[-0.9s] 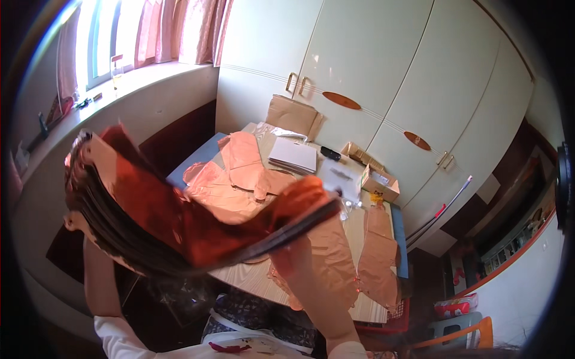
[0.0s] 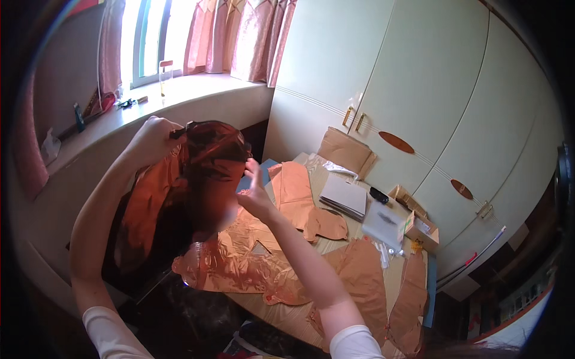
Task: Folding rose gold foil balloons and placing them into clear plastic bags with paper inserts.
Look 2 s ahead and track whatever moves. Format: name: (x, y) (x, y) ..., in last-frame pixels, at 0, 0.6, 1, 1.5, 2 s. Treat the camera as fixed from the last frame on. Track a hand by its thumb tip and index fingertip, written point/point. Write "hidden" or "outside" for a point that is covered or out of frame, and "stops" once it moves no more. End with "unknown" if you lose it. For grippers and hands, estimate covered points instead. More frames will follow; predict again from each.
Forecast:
stack of rose gold foil balloons: (184, 199) (195, 187) (240, 251) (246, 252) (253, 259)
left hand: (182, 138)/(178, 138) (180, 171)/(182, 162) (267, 269)/(263, 264) (258, 269)/(263, 259) (275, 274)/(276, 270)
right hand: (223, 190)/(252, 160) (231, 159)/(231, 154) (288, 230)/(283, 228) (306, 267)/(299, 250) (327, 275)/(323, 276)

